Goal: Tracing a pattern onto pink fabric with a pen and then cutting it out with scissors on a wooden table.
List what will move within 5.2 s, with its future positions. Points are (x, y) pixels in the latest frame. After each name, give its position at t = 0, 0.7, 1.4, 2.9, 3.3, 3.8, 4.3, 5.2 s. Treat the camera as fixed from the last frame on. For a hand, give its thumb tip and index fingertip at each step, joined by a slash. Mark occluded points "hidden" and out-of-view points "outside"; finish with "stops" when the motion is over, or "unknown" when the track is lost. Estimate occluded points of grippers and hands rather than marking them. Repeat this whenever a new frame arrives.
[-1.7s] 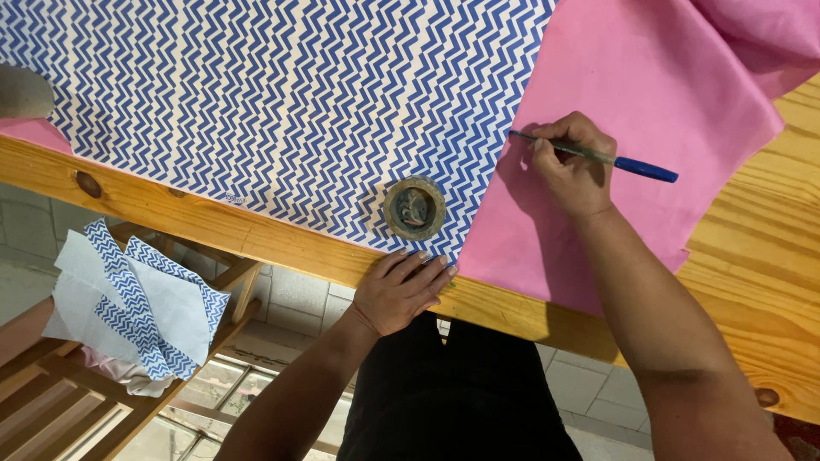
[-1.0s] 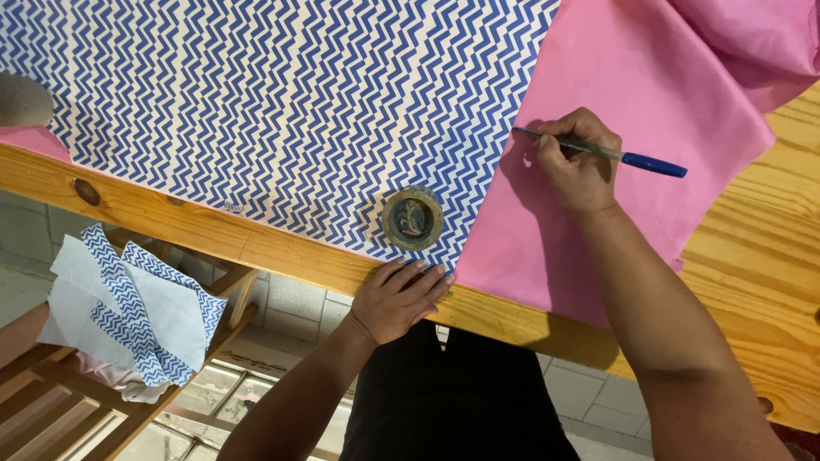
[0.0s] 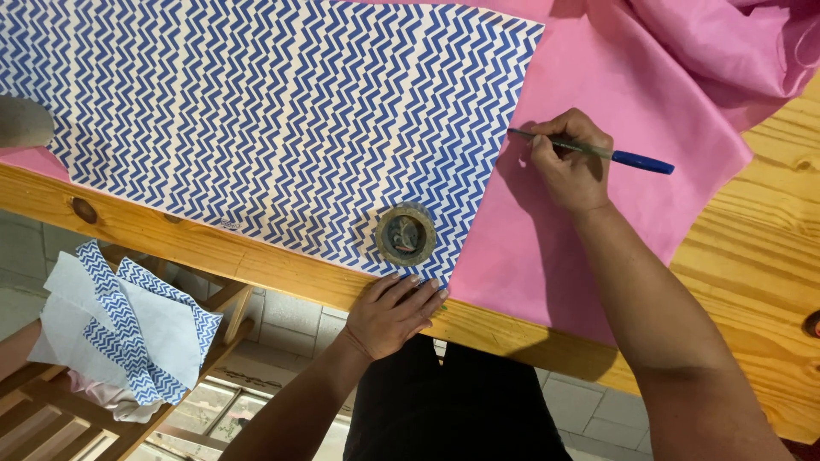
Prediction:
blue-capped ballpoint pen: (592, 150) (599, 136) (608, 119) (613, 103) (615, 95) (618, 83) (619, 77) (619, 67)
right hand: (533, 137)/(527, 132) (539, 126)/(535, 122) (555, 104)/(550, 106) (556, 94)/(553, 93) (558, 84)/(556, 85) (565, 69)/(561, 73) (568, 62)/(563, 64) (571, 44)/(569, 48)

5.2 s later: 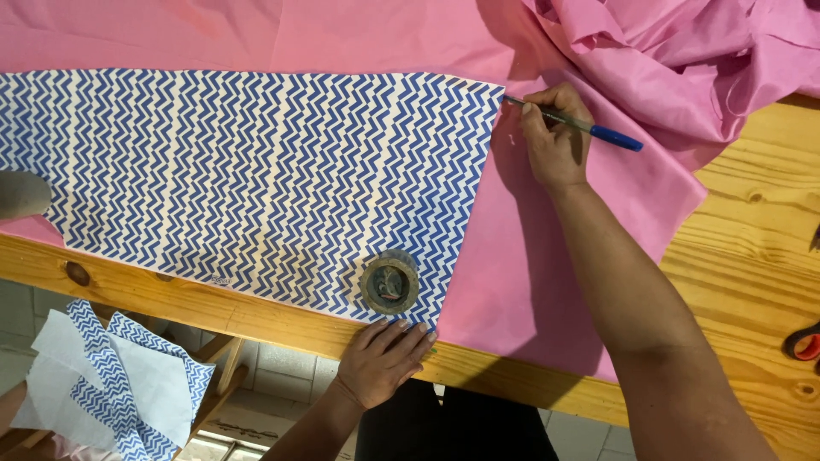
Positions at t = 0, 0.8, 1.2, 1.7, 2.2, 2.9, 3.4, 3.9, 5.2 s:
blue-capped ballpoint pen: (574, 122) (552, 138) (514, 149) (574, 131) (574, 118) (568, 119) (567, 118) (582, 121) (384, 296)
gray cylindrical weight: (389, 282) (389, 282) (389, 282) (389, 282) (389, 282) (389, 282) (389, 282) (389, 282) (367, 277)
gray cylindrical weight: (19, 195) (19, 195) (19, 195) (19, 195) (19, 195) (19, 195) (19, 195) (19, 195) outside
left hand: (422, 361)/(433, 336) (423, 365)/(434, 337) (424, 364)/(435, 336) (423, 362)/(436, 336) (423, 362)/(435, 336) (424, 362)/(435, 336) (424, 362)/(435, 336) (421, 367)/(434, 337) (16, 197)/outside
right hand: (530, 104)/(528, 107) (539, 102)/(532, 83) (492, 129)/(492, 123) (543, 96)/(533, 77) (528, 100)/(521, 98) (529, 96)/(519, 92) (525, 98)/(516, 91) (535, 91)/(534, 90) (363, 299)/(372, 260)

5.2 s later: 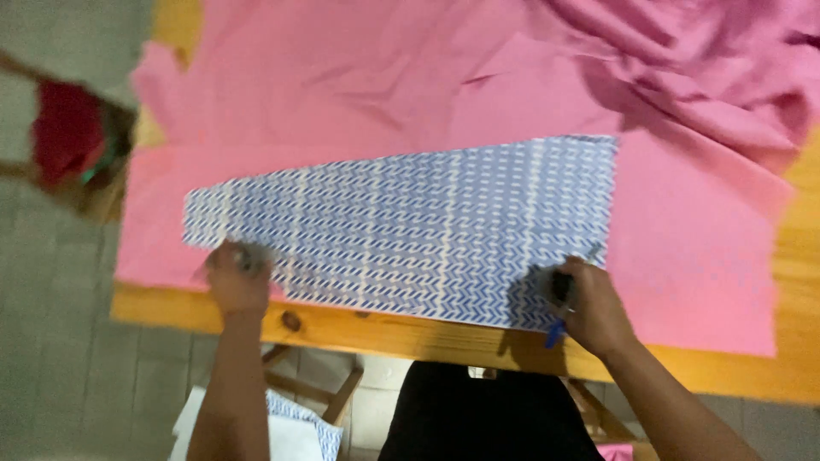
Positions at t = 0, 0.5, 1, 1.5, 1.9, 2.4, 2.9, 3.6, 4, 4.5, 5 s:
blue-capped ballpoint pen: (573, 297) outside outside outside outside (691, 244) (602, 260) (606, 263) outside outside outside
gray cylindrical weight: (556, 284) (782, 280) outside outside outside outside stops
gray cylindrical weight: (251, 260) (510, 231) outside outside outside outside stops
blue and white zigzag pattern piece: (416, 234) (416, 234) (416, 234) (416, 234) (416, 234) (416, 234) (416, 234) (392, 234) (552, 177) (770, 33) (817, 21)
left hand: (267, 262)/(238, 242) (512, 251)/(502, 198) outside outside outside (565, 259)/(556, 221) (457, 285)/(426, 241) (462, 316)/(435, 255) (473, 260)/(490, 222) (696, 68)/(739, 32) (704, 79)/(748, 50)
right hand: (549, 306)/(559, 269) (770, 300)/outside outside outside outside (658, 244)/(681, 224) (581, 270)/(609, 247) (596, 249)/(607, 248) outside outside outside

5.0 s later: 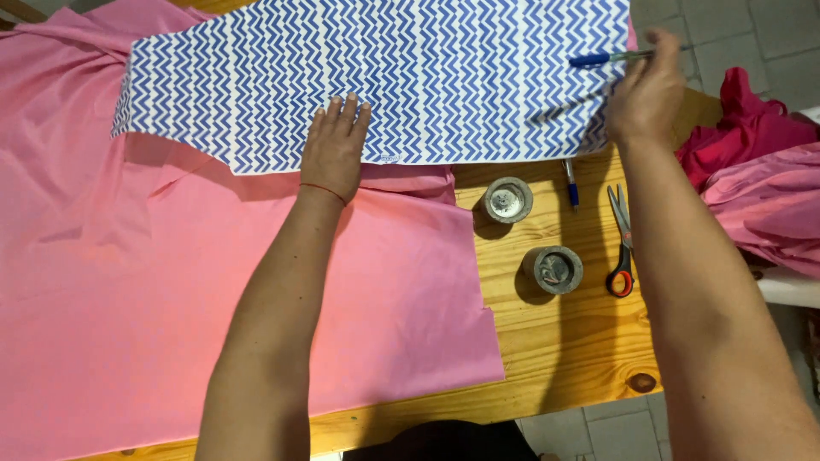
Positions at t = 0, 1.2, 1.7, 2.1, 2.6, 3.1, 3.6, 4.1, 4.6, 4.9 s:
blue-capped ballpoint pen: (625, 56) (501, 147) (501, 147) (501, 147) hidden hidden hidden hidden hidden hidden
blue and white zigzag pattern piece: (378, 79) (376, 137) (376, 137) (376, 137) hidden hidden hidden hidden hidden hidden
black and red scissors: (624, 243) (626, 238) (637, 232) (531, 330) (388, 460) outside (362, 432) (364, 427) stops
left hand: (349, 137)/(367, 104) (358, 353)/(349, 309) (344, 382)/(325, 339) (310, 418)/(296, 369) outside/(316, 415) outside/(328, 423) stops
right hand: (643, 60)/(648, 32) (619, 273)/(647, 266) (615, 270)/(644, 273) unknown

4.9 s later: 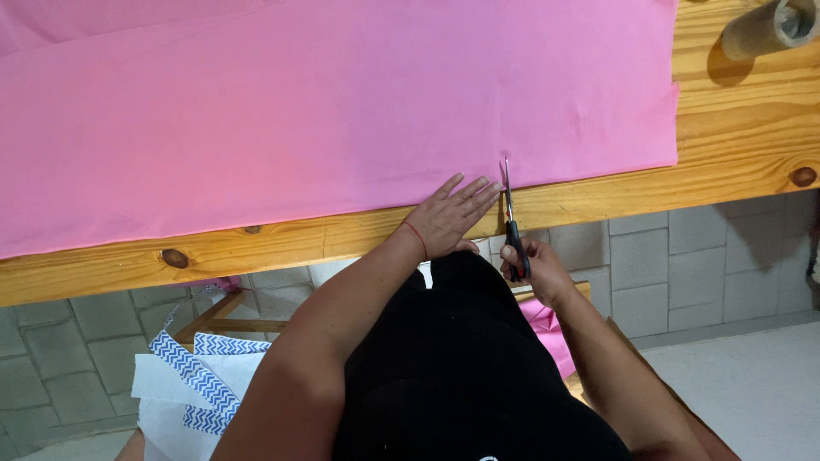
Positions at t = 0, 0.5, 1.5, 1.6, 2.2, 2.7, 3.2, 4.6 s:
black and red scissors: (510, 220) (511, 214) (512, 200) (511, 197) (512, 188) (509, 175) (510, 164) (508, 136)
right hand: (496, 246)/(507, 257) (495, 240)/(508, 253) (497, 224)/(507, 240) (498, 222)/(507, 239) (497, 213)/(506, 228) (496, 199)/(504, 215) (494, 188)/(503, 207) (491, 156)/(500, 176)

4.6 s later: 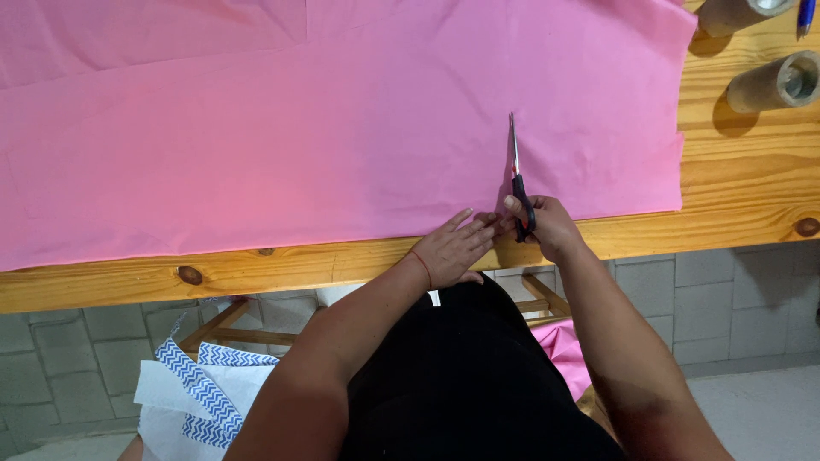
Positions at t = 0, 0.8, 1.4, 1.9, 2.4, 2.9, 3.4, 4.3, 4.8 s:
black and red scissors: (516, 177) (517, 168) (516, 154) (516, 144) (517, 140) (517, 134) (516, 122) (516, 108) (516, 102)
right hand: (499, 195)/(507, 214) (497, 187)/(508, 207) (495, 175)/(506, 197) (497, 163)/(507, 186) (498, 159)/(508, 182) (498, 152)/(508, 175) (499, 143)/(510, 167) (496, 126)/(508, 154) (496, 120)/(510, 148)

